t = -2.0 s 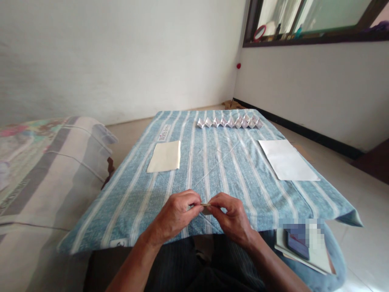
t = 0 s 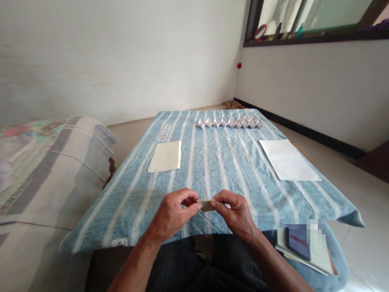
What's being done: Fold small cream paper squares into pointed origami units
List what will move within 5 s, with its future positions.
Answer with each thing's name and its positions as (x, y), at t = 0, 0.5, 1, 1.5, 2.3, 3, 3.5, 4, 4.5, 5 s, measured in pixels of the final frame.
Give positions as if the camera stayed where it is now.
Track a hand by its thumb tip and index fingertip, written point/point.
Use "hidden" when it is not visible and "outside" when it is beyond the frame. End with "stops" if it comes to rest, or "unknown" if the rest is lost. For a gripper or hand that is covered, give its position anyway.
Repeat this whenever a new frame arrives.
left hand: (199, 205)/(198, 204) (199, 202)/(199, 208) (200, 202)/(199, 206) (200, 203)/(203, 208) (203, 202)/(206, 195) (203, 201)/(208, 201) (203, 201)/(207, 203) (203, 201)/(207, 205) (203, 203)/(209, 208) (206, 205)/(209, 209)
right hand: (210, 202)/(210, 209) (210, 202)/(210, 209) (214, 201)/(211, 191) (209, 204)/(201, 205) (209, 203)/(204, 204) (208, 202)/(204, 204) (208, 202)/(203, 204) (207, 202)/(204, 204) (208, 202)/(206, 203) (207, 204)/(208, 209)

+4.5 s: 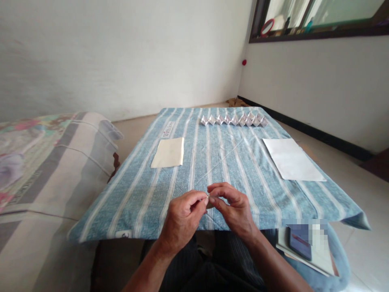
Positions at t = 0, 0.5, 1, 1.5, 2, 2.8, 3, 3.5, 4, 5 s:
small folded cream paper: (209, 200) (209, 200) (208, 204) (210, 201) (211, 204) (210, 209) (210, 210) (210, 209) (211, 202) (212, 212)
left hand: (206, 199)/(211, 204) (208, 201)/(211, 205) (204, 199)/(206, 208) (202, 197)/(205, 204) (204, 196)/(205, 204) (210, 201)/(208, 210) (209, 201)/(206, 213) (206, 198)/(205, 207) (213, 204)/(211, 217) (217, 205)/(210, 212)
right hand: (210, 198)/(208, 199) (209, 200)/(210, 204) (209, 203)/(210, 200) (212, 207)/(214, 193) (214, 201)/(217, 202) (213, 201)/(214, 205) (212, 202)/(214, 207) (213, 199)/(217, 205) (214, 193)/(217, 200) (208, 199)/(216, 204)

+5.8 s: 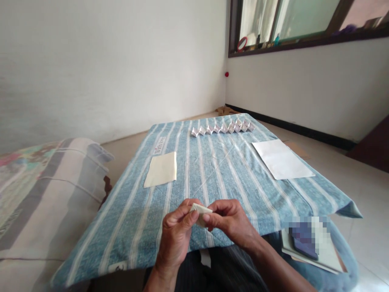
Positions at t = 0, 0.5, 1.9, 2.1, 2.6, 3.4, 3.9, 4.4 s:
small folded cream paper: (201, 214) (203, 217) (201, 219) (199, 221) (196, 220) (197, 212) (201, 214) (200, 207)
left hand: (199, 211)/(202, 217) (200, 214)/(205, 221) (199, 213)/(203, 213) (200, 211)/(201, 216) (196, 208)/(197, 214) (198, 201)/(196, 206) (204, 203)/(204, 208) (201, 195)/(198, 200)
right hand: (201, 217)/(205, 224) (204, 220)/(208, 227) (202, 215)/(209, 224) (201, 217)/(208, 226) (199, 219)/(201, 223) (199, 217)/(205, 223) (204, 202)/(209, 214) (205, 197)/(210, 209)

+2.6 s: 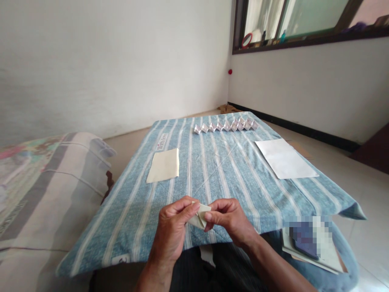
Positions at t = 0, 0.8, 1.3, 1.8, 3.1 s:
small folded cream paper: (200, 216) (201, 208) (205, 210) (204, 203) (204, 151)
left hand: (201, 204)/(201, 210) (202, 197)/(200, 202) (208, 199)/(207, 204) (205, 191)/(202, 196) (204, 153)/(202, 156)
right hand: (204, 215)/(205, 219) (203, 212)/(209, 219) (208, 198)/(213, 210) (209, 193)/(214, 205) (207, 143)/(209, 153)

